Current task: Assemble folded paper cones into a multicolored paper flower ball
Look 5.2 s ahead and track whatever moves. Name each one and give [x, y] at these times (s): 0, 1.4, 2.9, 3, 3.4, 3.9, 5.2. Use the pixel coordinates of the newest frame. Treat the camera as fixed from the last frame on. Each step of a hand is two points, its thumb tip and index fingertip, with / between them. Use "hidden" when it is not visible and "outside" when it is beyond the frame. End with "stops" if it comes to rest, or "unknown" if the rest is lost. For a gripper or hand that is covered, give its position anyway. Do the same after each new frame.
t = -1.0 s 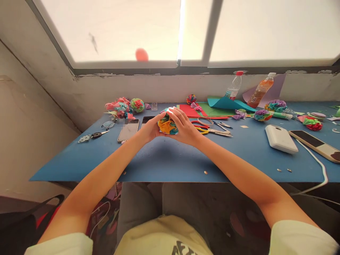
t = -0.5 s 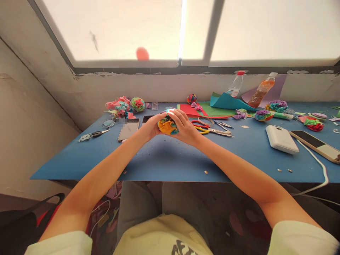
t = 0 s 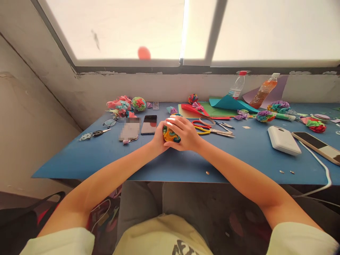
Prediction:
orange and teal multicolored paper flower ball: [172, 132] [171, 134] [162, 99] [161, 99] [160, 103] hidden hidden
left hand: [168, 119]/[174, 121] [169, 124]/[172, 125] [166, 98]/[159, 94] [167, 99]/[157, 92] [168, 103]/[155, 96] [167, 106]/[172, 100] [169, 103]/[167, 103]
right hand: [165, 146]/[163, 125] [167, 137]/[164, 129] [179, 117]/[176, 112] [175, 119]/[173, 116] [168, 130]/[172, 137] [172, 125]/[174, 126] [177, 116]/[178, 117]

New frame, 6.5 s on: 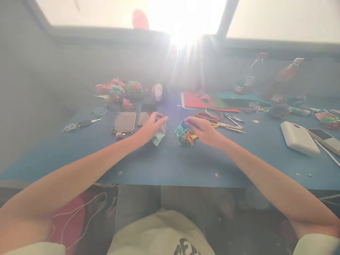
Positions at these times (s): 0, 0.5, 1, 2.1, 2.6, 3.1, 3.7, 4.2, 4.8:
teal and yellow paper cone cluster: [186, 136] [180, 149] [178, 149] [176, 153] [178, 153] [179, 155] [181, 155] [183, 151] [182, 149]
purple and mint paper cone cluster: [159, 133] [167, 134] [172, 134] [172, 139] [173, 139] [172, 143] [176, 140] [177, 137] [177, 134]
left hand: [168, 118]/[165, 120] [168, 118]/[173, 117] [172, 122]/[178, 121] [173, 137]/[174, 137] [174, 135]/[177, 140] [173, 139]/[177, 144] [177, 136]/[181, 141] [176, 134]/[179, 140] [173, 134]/[176, 138]
right hand: [185, 123]/[186, 129] [177, 136]/[176, 140] [174, 139]/[176, 135] [178, 140]/[179, 141] [177, 139]/[180, 140] [177, 139]/[183, 144] [183, 142]/[181, 138] [182, 135]/[184, 133] [181, 138]/[178, 138]

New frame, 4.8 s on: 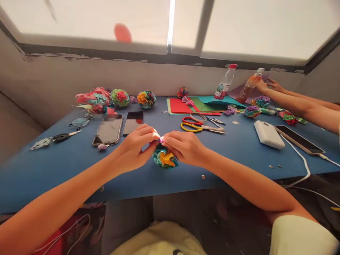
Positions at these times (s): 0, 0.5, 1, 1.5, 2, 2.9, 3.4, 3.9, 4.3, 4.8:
teal and yellow paper cone cluster: [166, 157] [167, 159] [165, 161] [164, 151] [161, 154] [164, 154] [161, 153] stops
purple and mint paper cone cluster: [160, 143] [160, 143] [160, 140] [159, 138] [158, 135] hidden hidden hidden hidden [158, 138]
left hand: [157, 142]/[160, 146] [160, 141]/[161, 148] [157, 143]/[159, 148] [154, 139]/[155, 146] [157, 137]/[155, 141] [161, 135]/[161, 139] [156, 137]/[158, 141] [152, 139]/[156, 140] [154, 136]/[155, 141] [155, 138]/[156, 142]
right hand: [165, 146]/[163, 146] [163, 146]/[166, 148] [164, 147]/[163, 149] [163, 142]/[166, 147] [163, 141]/[163, 143] [167, 138]/[168, 141] [163, 140]/[166, 146] [159, 140]/[163, 146] [160, 141]/[163, 145] [162, 140]/[165, 144]

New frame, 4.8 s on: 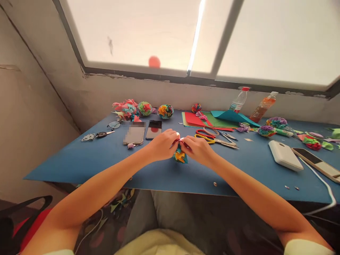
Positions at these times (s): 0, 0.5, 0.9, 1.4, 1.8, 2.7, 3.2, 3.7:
purple and mint paper cone cluster: [180, 142] [181, 140] [182, 139] [184, 137] [185, 134] [183, 139] [184, 136] [184, 136]

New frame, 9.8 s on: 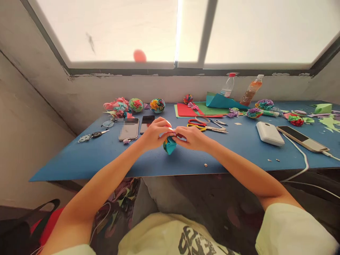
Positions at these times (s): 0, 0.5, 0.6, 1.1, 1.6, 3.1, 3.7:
left hand: [174, 133]/[175, 135] [174, 131]/[173, 134] [174, 131]/[172, 134] [172, 130]/[172, 135] [172, 132]/[173, 136] [172, 133]/[168, 140] [168, 134]/[170, 138]

